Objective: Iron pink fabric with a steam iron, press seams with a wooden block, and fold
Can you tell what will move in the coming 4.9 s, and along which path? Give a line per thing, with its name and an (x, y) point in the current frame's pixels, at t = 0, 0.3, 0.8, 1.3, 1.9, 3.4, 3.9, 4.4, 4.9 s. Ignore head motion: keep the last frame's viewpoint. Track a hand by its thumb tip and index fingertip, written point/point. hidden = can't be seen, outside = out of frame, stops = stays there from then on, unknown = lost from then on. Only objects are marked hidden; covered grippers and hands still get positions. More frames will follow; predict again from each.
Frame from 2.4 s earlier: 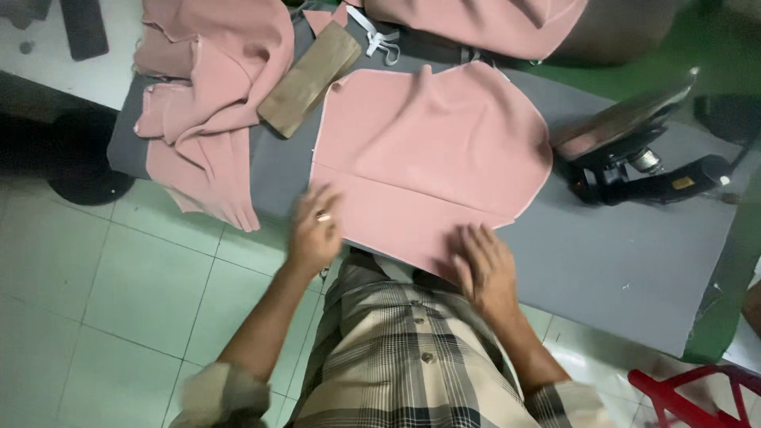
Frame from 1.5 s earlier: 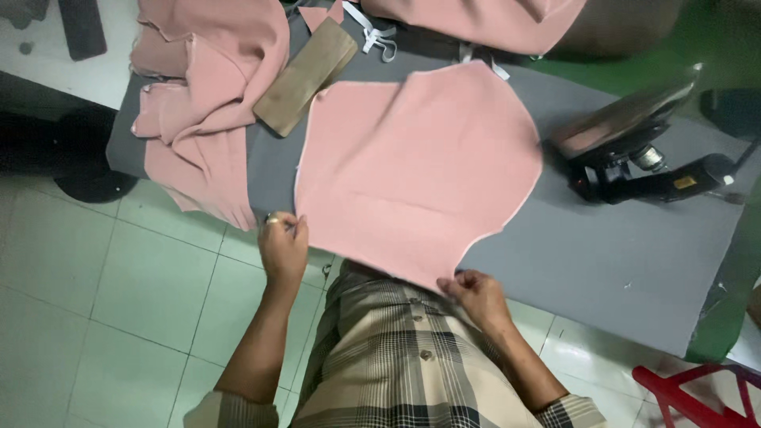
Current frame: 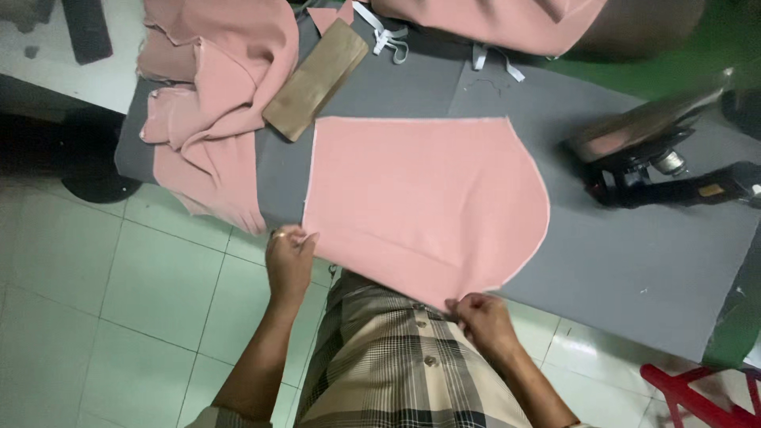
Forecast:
black steam iron: (660, 152) (660, 152) (660, 152) (587, 216) (361, 197) (516, 213) (451, 208) (344, 162) (360, 158)
left hand: (317, 236)/(305, 236) (348, 221)/(325, 188) (400, 199)/(385, 157) (400, 203)/(379, 163) (299, 188)/(282, 169) (369, 156)/(347, 118) (361, 151)/(341, 116) (335, 226)/(307, 197) (335, 210)/(306, 185)
right hand: (450, 303)/(456, 315) (458, 260)/(469, 256) (578, 239)/(624, 224) (578, 205)/(594, 199) (303, 201)/(338, 191) (494, 196)/(528, 201) (422, 227)/(452, 208) (294, 182)/(330, 159) (325, 148)/(368, 140)

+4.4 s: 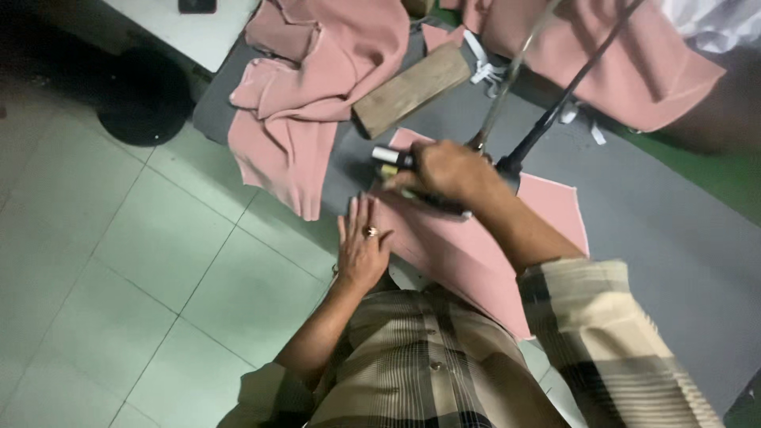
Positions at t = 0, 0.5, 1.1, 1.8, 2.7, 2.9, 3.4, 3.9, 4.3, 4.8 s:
pink fabric sleeve piece: (470, 238) (470, 238) (470, 238) (470, 238) (470, 238) (470, 238) (470, 238) (479, 237) (558, 197) (515, 198)
black steam iron: (446, 178) (464, 177) (598, 294) (562, 261) (632, 302) (659, 319) (726, 265) (743, 264) stops
left hand: (390, 231)/(374, 198) (398, 217)/(378, 186) (446, 204)/(436, 162) (443, 202)/(432, 162) (443, 204)/(433, 164) (442, 204)/(433, 164) (438, 169)/(444, 146) (432, 159)/(430, 151) (474, 106)/(468, 81) (410, 204)/(396, 202)
right hand: (385, 182)/(418, 169) (422, 158)/(457, 162) (579, 268)/(600, 279) (509, 245)/(534, 241) (622, 272)/(638, 288) (643, 297)/(662, 305) (738, 290)/(753, 295) (570, 265)/(582, 269) (686, 235)/(709, 233) (521, 292)/(527, 301)

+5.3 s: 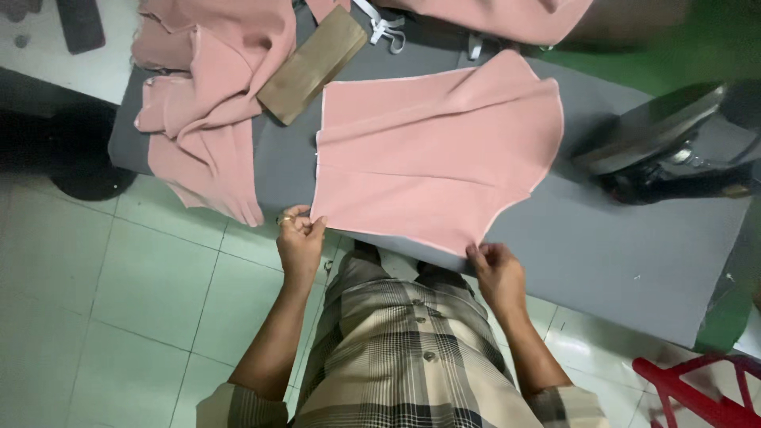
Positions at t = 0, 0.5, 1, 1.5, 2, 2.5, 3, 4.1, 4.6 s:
black steam iron: (666, 149) (666, 149) (666, 149) (626, 166) (453, 262) (444, 236) (482, 202) (483, 263) (454, 247)
left hand: (322, 222)/(307, 212) (342, 225)/(341, 217) (368, 204)/(360, 168) (428, 215)/(425, 208) (450, 171)/(457, 166) (418, 133)/(423, 121) (403, 217)/(384, 169) (459, 180)/(462, 177) (496, 149)/(490, 153)
right hand: (466, 250)/(477, 259) (444, 270)/(455, 267) (533, 245)/(577, 224) (623, 203)/(643, 193) (413, 278)/(442, 269) (408, 251)/(435, 236) (456, 195)/(482, 183) (445, 284)/(478, 261) (406, 267)/(436, 249)

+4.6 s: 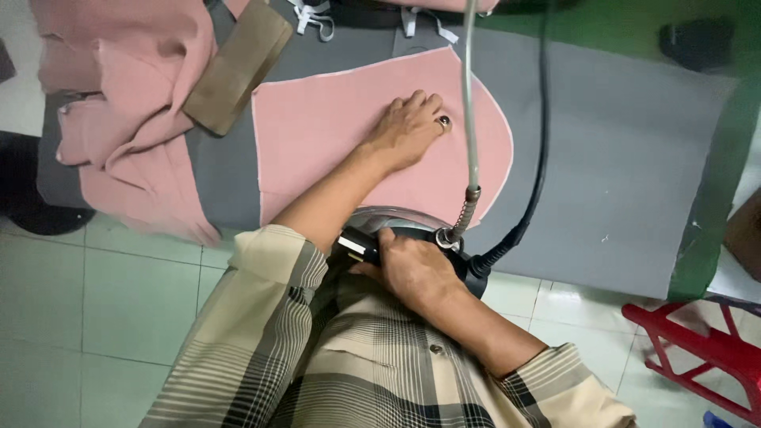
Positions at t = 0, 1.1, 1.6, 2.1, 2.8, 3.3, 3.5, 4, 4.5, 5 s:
black steam iron: (404, 244) (463, 208) (375, 226) (350, 175) (339, 248) (322, 223) (315, 208) (308, 177) (353, 154) (323, 240)
left hand: (439, 132)/(434, 138) (328, 192)/(331, 180) (286, 164)/(300, 149) (321, 233)/(281, 201) (330, 166)/(332, 166) (299, 117)/(306, 107) (221, 148)/(221, 126) (306, 246)/(277, 223) (258, 210)/(256, 197) (249, 233)/(250, 167)
right hand: (359, 271)/(389, 247) (432, 217)/(467, 193) (347, 250)/(370, 227) (318, 182)/(349, 157) (300, 271)/(336, 253) (284, 248)/(321, 223) (279, 233)/(309, 207) (263, 194)/(286, 167) (310, 155)/(346, 136) (291, 273)/(325, 240)

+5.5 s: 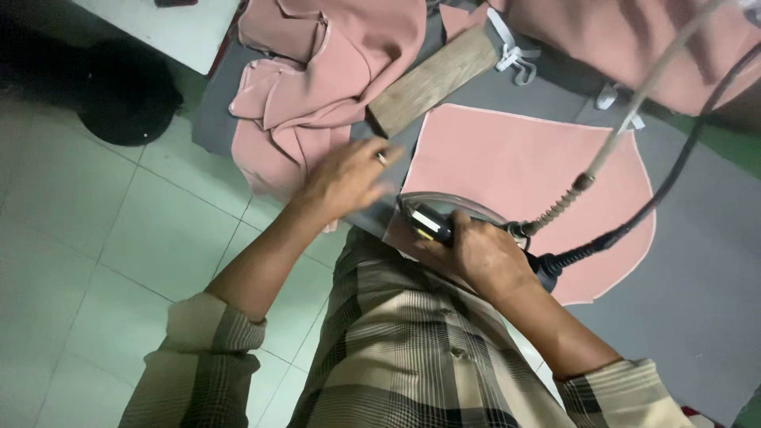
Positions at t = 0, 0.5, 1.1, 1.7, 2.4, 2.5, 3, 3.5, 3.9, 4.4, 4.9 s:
black steam iron: (470, 233) (464, 236) (567, 221) (579, 281) (508, 274) (526, 281) (551, 268) (600, 253) (623, 227) (533, 294) (534, 285)
wooden block: (432, 81) (457, 63) (474, 242) (450, 128) (450, 102) stops
left hand: (385, 186)/(407, 148) (442, 111)/(429, 72) (460, 261)/(478, 226) (440, 159)/(464, 125) (539, 198)/(565, 173) (547, 200)/(569, 172) (573, 205)/(607, 180) (540, 195)/(558, 168) (499, 248)/(510, 197) (535, 232)/(549, 217) (550, 219)/(576, 196)
right hand: (426, 247)/(455, 233) (425, 243)/(449, 233) (552, 214)/(572, 207) (557, 289)/(577, 273) (471, 286)/(489, 269) (491, 295)/(509, 280) (515, 266)/(541, 267) (589, 244)/(607, 240) (610, 213)/(627, 207) (511, 314)/(526, 289) (502, 297)/(513, 281)

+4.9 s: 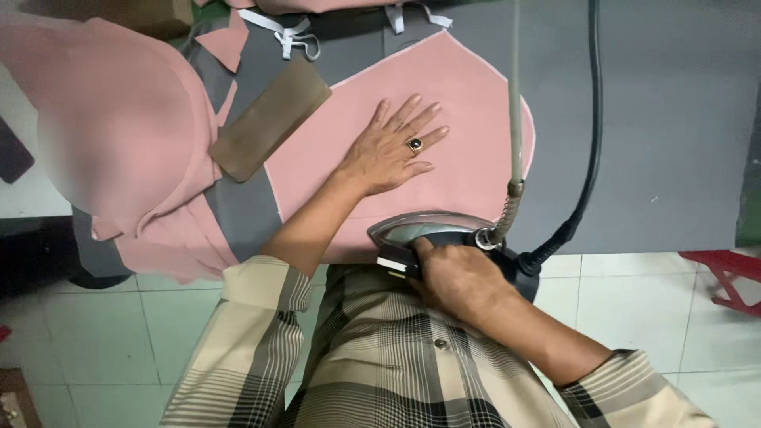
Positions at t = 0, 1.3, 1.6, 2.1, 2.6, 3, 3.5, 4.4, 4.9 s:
black steam iron: (442, 250) (467, 179) (455, 165) (449, 241) (403, 231) (377, 199) (394, 148) (375, 244) (337, 228)
left hand: (433, 170)/(445, 133) (399, 248)/(391, 207) (401, 251)/(386, 206) (345, 249)/(333, 206) (335, 253)/(311, 204) (335, 244)/(316, 210) (354, 246)/(340, 205) (330, 157)/(330, 164) (295, 136)/(269, 88)
right hand: (413, 281)/(423, 256) (450, 181)/(454, 176) (432, 173)/(447, 153) (437, 280)/(442, 242) (389, 268)/(393, 237) (364, 206)/(369, 186) (370, 152)/(390, 125) (357, 278)/(365, 250) (308, 257)/(330, 236)

